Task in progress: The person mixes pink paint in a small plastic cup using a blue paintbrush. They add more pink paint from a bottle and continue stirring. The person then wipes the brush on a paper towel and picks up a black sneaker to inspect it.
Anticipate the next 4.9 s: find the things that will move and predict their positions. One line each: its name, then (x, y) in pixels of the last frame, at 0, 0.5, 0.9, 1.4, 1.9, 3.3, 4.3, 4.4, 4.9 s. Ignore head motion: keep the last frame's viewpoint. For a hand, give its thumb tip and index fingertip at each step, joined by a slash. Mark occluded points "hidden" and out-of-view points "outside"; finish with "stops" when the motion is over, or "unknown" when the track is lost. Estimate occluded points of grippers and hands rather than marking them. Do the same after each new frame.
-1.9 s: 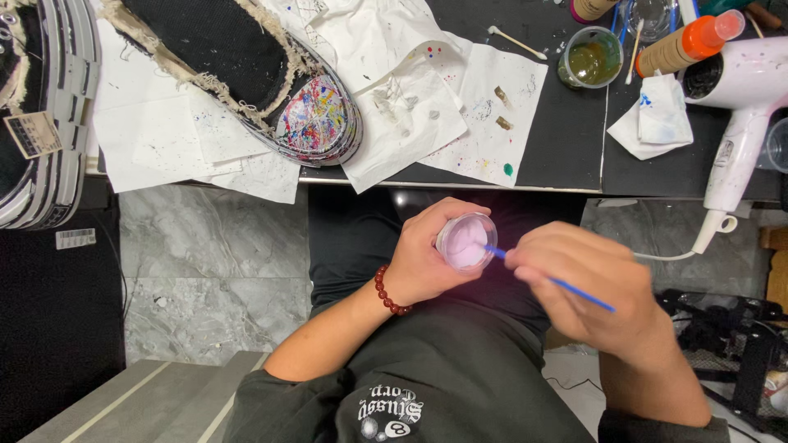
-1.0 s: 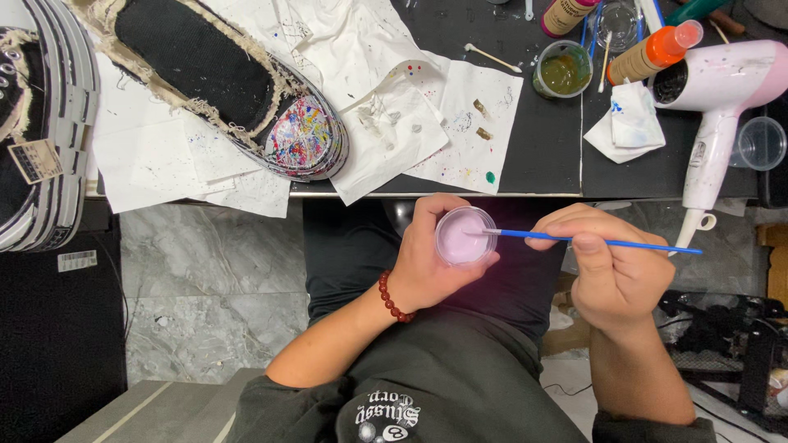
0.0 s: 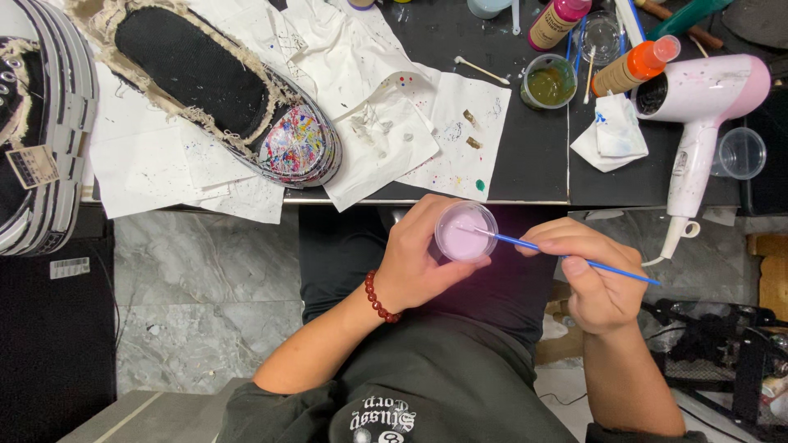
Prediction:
small clear plastic cup of pink paint: (467, 231) (455, 231) (457, 237) (455, 239) (456, 239) (462, 228) (461, 231) (461, 230) (476, 214)
blue paintbrush: (560, 255) (594, 258) (591, 241) (599, 233) (620, 252) (581, 290) (551, 284) (558, 283) (584, 229)
left hand: (483, 260)/(471, 206) (475, 257)/(459, 206) (477, 263)/(460, 211) (474, 265)/(457, 215) (467, 257)/(449, 212) (467, 240)/(451, 205) (462, 241)/(452, 207) (461, 241)/(450, 208) (471, 238)/(464, 189)
right hand: (569, 255)/(544, 243) (608, 259)/(577, 250) (610, 236)/(578, 236) (616, 223)/(582, 233) (618, 240)/(597, 235) (558, 279)/(557, 262) (527, 267)/(530, 257) (533, 268)/(533, 256) (571, 215)/(560, 215)

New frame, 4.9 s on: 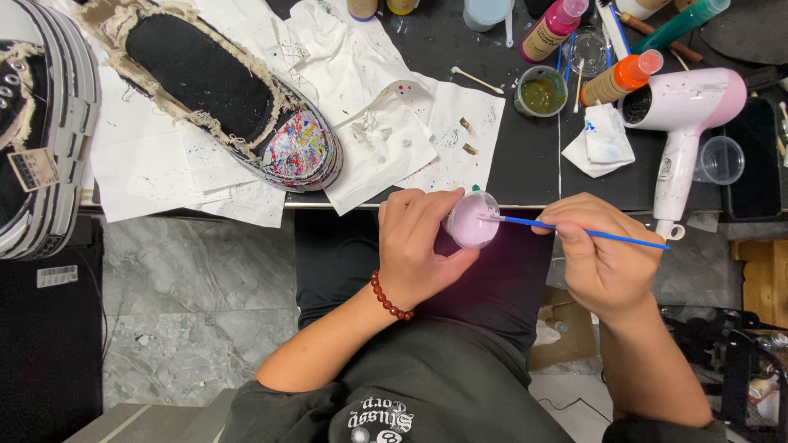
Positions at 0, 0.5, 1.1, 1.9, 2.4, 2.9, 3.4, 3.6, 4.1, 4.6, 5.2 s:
small clear plastic cup of pink paint: (473, 219) (513, 178) (530, 160) stops
blue paintbrush: (574, 230) (604, 165) (604, 150) (602, 157) (592, 160) (594, 157) (593, 153) (596, 154) (596, 156) (603, 156) (606, 152)
red paint bottle with flip cap and tan label: hidden outside outside outside outside (420, 73) (451, 166) (454, 161) (445, 171) (463, 175) (548, 119)
left hand: (469, 243)/(460, 195) (507, 203)/(498, 159) (508, 199)/(498, 144) outside outside (347, 11)/outside (419, 169)/(429, 129) (407, 157)/(429, 119) (368, 141)/(413, 136) (427, 192)/(379, 98) (461, 135)/(491, 102)
right hand: (561, 217)/(551, 218) (607, 151)/(591, 161) (617, 135)/(591, 150) (616, 141)/(588, 155) (605, 144)/(581, 157) (613, 143)/(583, 158) (611, 141)/(583, 155) (613, 140)/(584, 158) (611, 142)/(584, 154) (617, 145)/(590, 157) (621, 140)/(592, 153)

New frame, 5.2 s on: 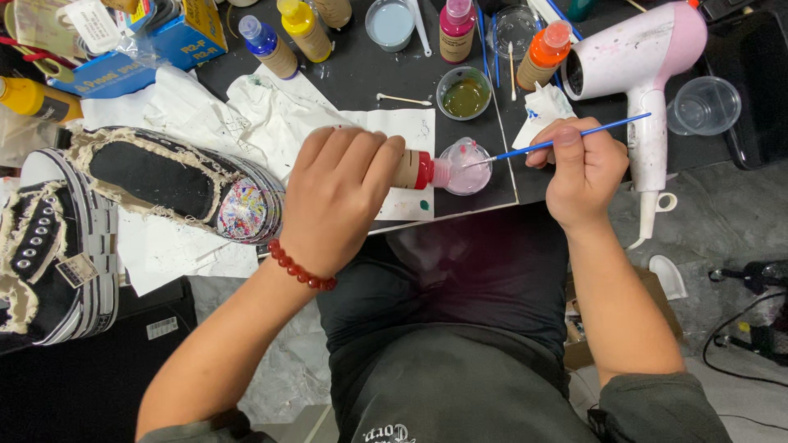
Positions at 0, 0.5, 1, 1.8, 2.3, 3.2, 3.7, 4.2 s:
blue paintbrush: (558, 140) (558, 144) (555, 147) (556, 150) (556, 154) (557, 155) (564, 159) (508, 166)
red paint bottle with flip cap and tan label: (404, 169) (439, 148) (410, 149) (218, 45) (225, 17) (237, 31) stops
left hand: (382, 175)/(394, 143) (416, 145)/(424, 134) (412, 173)/(401, 134) outside outside (297, 27)/(300, 3) (399, 151)/(401, 85) (462, 203)/(453, 127)
right hand: (565, 127)/(548, 143) (560, 131)/(543, 147) (560, 135)/(543, 149) (565, 132)/(547, 153) (561, 139)/(542, 158) (566, 139)/(547, 156) (561, 145)/(546, 155) (489, 163)/(495, 160)

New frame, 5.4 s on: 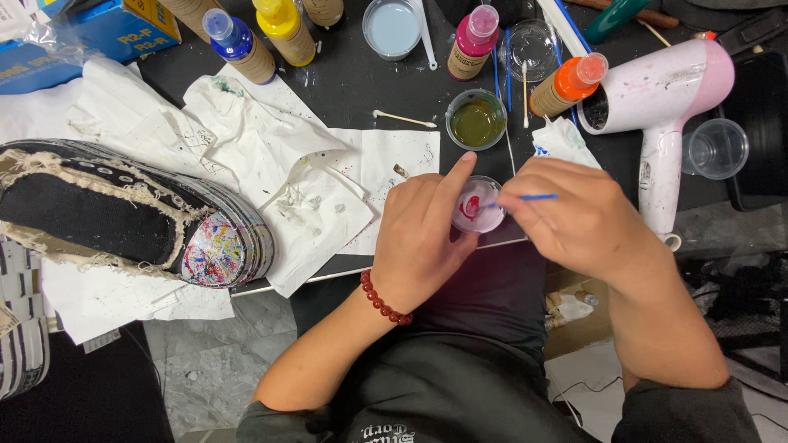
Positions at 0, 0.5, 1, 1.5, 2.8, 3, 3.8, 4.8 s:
small clear plastic cup of pink paint: (478, 204) (480, 205) (479, 205) (480, 206) (454, 286) (454, 289) (456, 293) (446, 297)
blue paintbrush: (513, 201) (517, 192) (505, 215) (509, 201) (508, 332) (502, 335) (502, 315) (498, 335)
left hand: (468, 231)/(471, 154) (468, 231)/(471, 155) (470, 230)/(475, 156) (470, 229)/(478, 159) (461, 301)/(410, 277) (459, 302)/(410, 282) (461, 307)/(412, 290) (456, 306)/(395, 299)
right hand: (500, 202)/(506, 195) (498, 206)/(503, 199) (501, 216)/(499, 206) (498, 205)/(504, 199) (484, 313)/(494, 309) (477, 316)/(487, 311) (480, 308)/(486, 312) (476, 314)/(484, 313)

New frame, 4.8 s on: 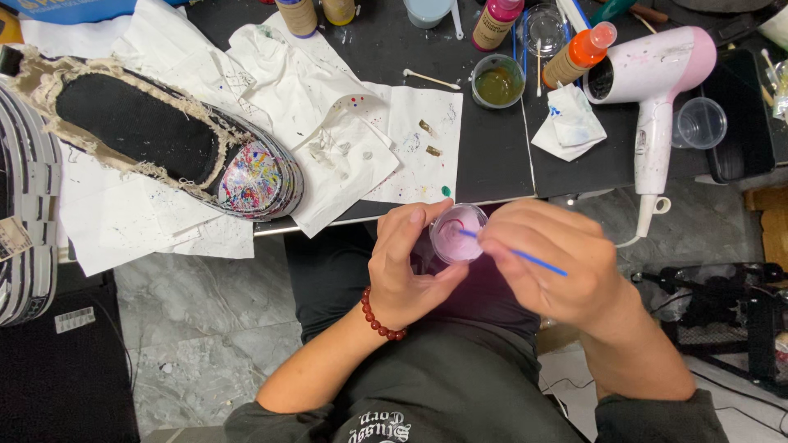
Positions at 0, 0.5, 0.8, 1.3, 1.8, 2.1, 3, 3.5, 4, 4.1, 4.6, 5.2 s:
small clear plastic cup of pink paint: (457, 234) (456, 239) (455, 243) (449, 251) (447, 251) (445, 250) (446, 250) (447, 245) (439, 245) stops
blue paintbrush: (510, 251) (507, 261) (518, 242) (504, 270) (509, 249) (498, 263) (500, 274) (508, 255) (505, 255) (511, 251) (511, 265) (504, 272)
left hand: (462, 253)/(418, 211) (460, 263)/(401, 201) (458, 275)/(393, 195) (453, 283)/(395, 199) (447, 284)/(394, 200) (448, 282)/(394, 200) (446, 281)/(394, 201) (448, 276)/(397, 204) (450, 263)/(396, 215) (449, 264)/(395, 215) (447, 271)/(392, 214) (450, 271)/(393, 207)
right hand: (489, 234)/(498, 230) (491, 248)/(494, 241) (494, 249)/(497, 244) (488, 256)/(488, 249) (485, 248)/(489, 244) (483, 264)/(484, 255) (485, 266)/(484, 254) (486, 251)/(489, 245) (485, 250)/(483, 246) (487, 244)/(485, 241) (499, 258)/(489, 248) (490, 271)/(486, 260)

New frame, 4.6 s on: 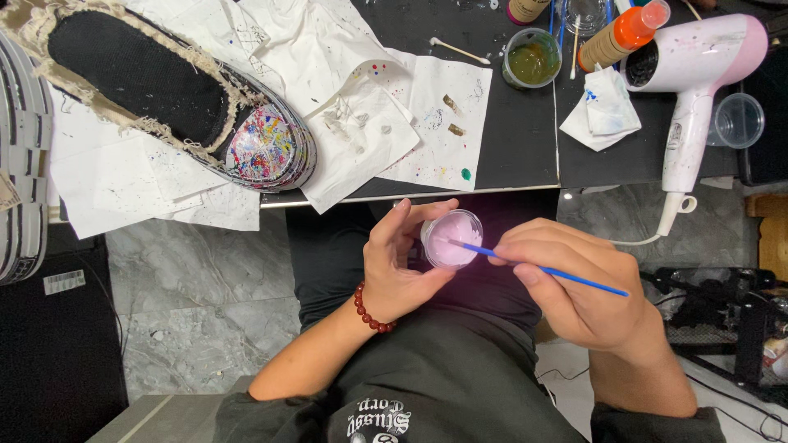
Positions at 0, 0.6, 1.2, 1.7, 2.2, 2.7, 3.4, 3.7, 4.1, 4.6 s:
blue paintbrush: (534, 267) (527, 275) (522, 268) (514, 280) (534, 264) (529, 274) (519, 266) (518, 273) (554, 258) (547, 263)
left hand: (459, 263)/(408, 201) (461, 264)/(409, 194) (457, 266)/(408, 192) (457, 264)/(413, 190) (458, 262)/(419, 195) (459, 250)/(427, 202) (457, 258)/(421, 198) (455, 258)/(426, 201) (457, 259)/(440, 210) (453, 261)/(442, 213)
right hand: (521, 259)/(512, 248) (511, 272)/(509, 260) (503, 267)/(503, 258) (501, 262)/(499, 259) (513, 257)/(511, 249) (515, 260)/(515, 252) (499, 261)/(498, 255) (503, 262)/(502, 255) (550, 252)/(533, 239) (526, 259)/(517, 251)

